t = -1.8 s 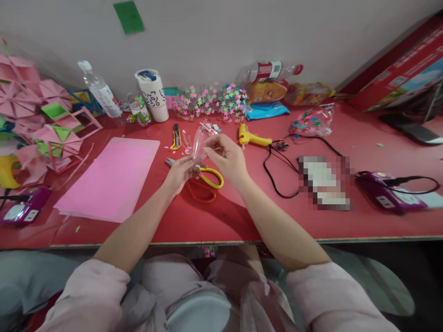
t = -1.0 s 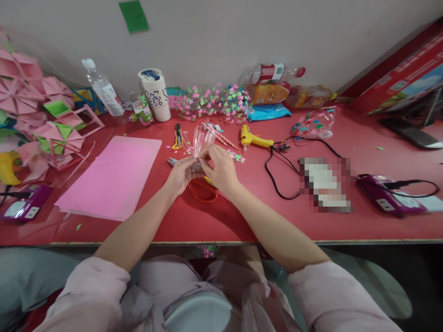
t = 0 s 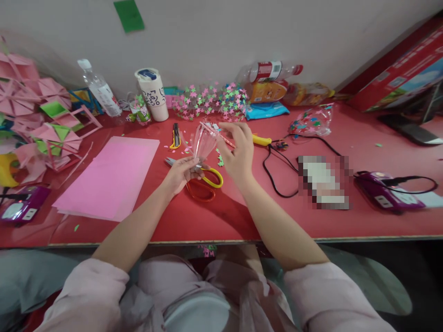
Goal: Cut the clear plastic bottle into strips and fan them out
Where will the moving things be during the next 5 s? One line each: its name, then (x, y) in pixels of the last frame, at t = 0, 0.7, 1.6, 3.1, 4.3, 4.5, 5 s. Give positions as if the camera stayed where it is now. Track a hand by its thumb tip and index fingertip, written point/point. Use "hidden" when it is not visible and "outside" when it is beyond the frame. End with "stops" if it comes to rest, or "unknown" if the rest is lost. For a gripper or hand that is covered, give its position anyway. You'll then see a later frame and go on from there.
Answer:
right hand: (218, 137)/(213, 130) (223, 137)/(223, 141) (203, 153)/(199, 157) (217, 137)/(214, 132) (207, 147)/(206, 146) (204, 151)/(201, 154) (201, 156)/(199, 157)

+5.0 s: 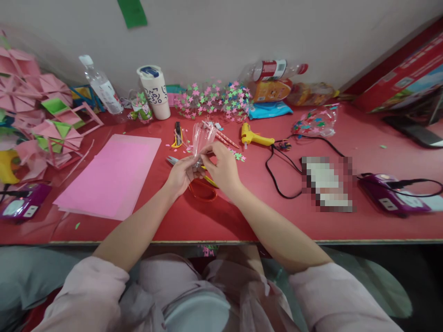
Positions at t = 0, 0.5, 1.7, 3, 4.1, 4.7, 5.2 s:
clear plastic bottle top cut into strips: (200, 146) (200, 144) (187, 151) (196, 143) (198, 144) (205, 147) (205, 147)
right hand: (204, 155)/(201, 157) (202, 155)/(197, 153) (202, 156)/(197, 160) (196, 159)/(192, 161) (223, 136)/(216, 139) (218, 138)/(217, 135) (219, 139)/(218, 139)

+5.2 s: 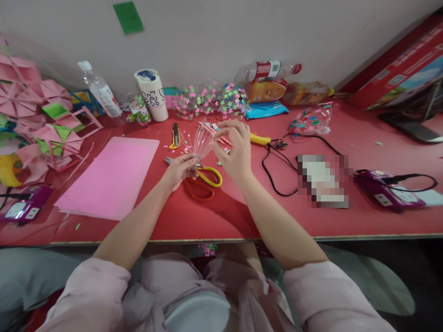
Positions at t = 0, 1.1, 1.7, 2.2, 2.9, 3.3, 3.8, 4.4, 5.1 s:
clear plastic bottle top cut into strips: (201, 147) (197, 145) (193, 144) (197, 145) (204, 148) (196, 145) stops
right hand: (214, 139)/(213, 139) (202, 155)/(197, 155) (197, 157)/(189, 160) (206, 148)/(200, 147) (216, 138)/(215, 141) (209, 146)/(207, 148) (203, 152)/(197, 153) (201, 154)/(198, 158) (202, 152)/(196, 151)

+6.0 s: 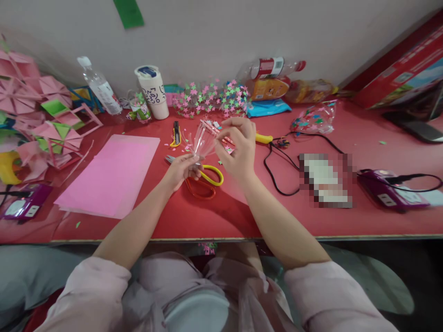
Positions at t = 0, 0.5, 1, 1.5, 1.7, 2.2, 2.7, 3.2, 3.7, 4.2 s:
right hand: (216, 137)/(216, 143) (202, 151)/(200, 150) (202, 154)/(199, 158) (200, 154)/(197, 156) (208, 148)/(201, 147) (216, 136)/(215, 134) (213, 140)/(214, 142) (202, 153)/(197, 156) (200, 156)/(198, 161) (201, 153)/(197, 156)

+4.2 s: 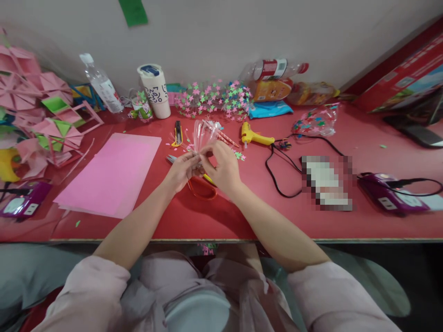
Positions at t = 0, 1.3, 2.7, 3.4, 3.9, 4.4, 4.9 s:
left hand: (204, 154)/(201, 157) (202, 155)/(201, 158) (205, 155)/(205, 159) (205, 155)/(206, 160) (200, 153)/(202, 159) (207, 157)/(208, 160) (208, 158)/(208, 162)
right hand: (203, 154)/(200, 157) (206, 150)/(205, 148) (218, 142)/(213, 132) (219, 139)/(214, 135) (204, 151)/(200, 147) (216, 138)/(215, 128) (217, 138)/(214, 132)

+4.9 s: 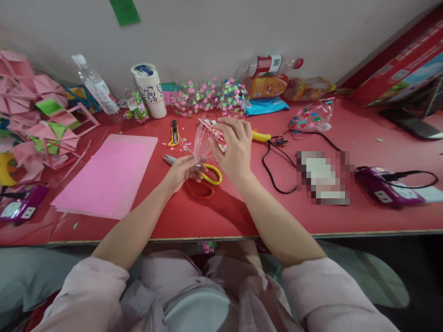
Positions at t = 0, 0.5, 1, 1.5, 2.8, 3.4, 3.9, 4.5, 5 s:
left hand: (203, 156)/(205, 161) (199, 153)/(198, 158) (196, 151)/(196, 157) (194, 151)/(195, 159) (200, 157)/(207, 164) (201, 157)/(207, 164) (200, 154)/(204, 161) (194, 151)/(199, 158) (193, 150)/(196, 158)
right hand: (212, 136)/(209, 130) (200, 150)/(198, 149) (198, 151)/(197, 156) (197, 153)/(193, 158) (221, 132)/(221, 136) (223, 133)/(222, 139) (220, 140)/(215, 143) (202, 149)/(201, 150) (197, 153)/(195, 158)

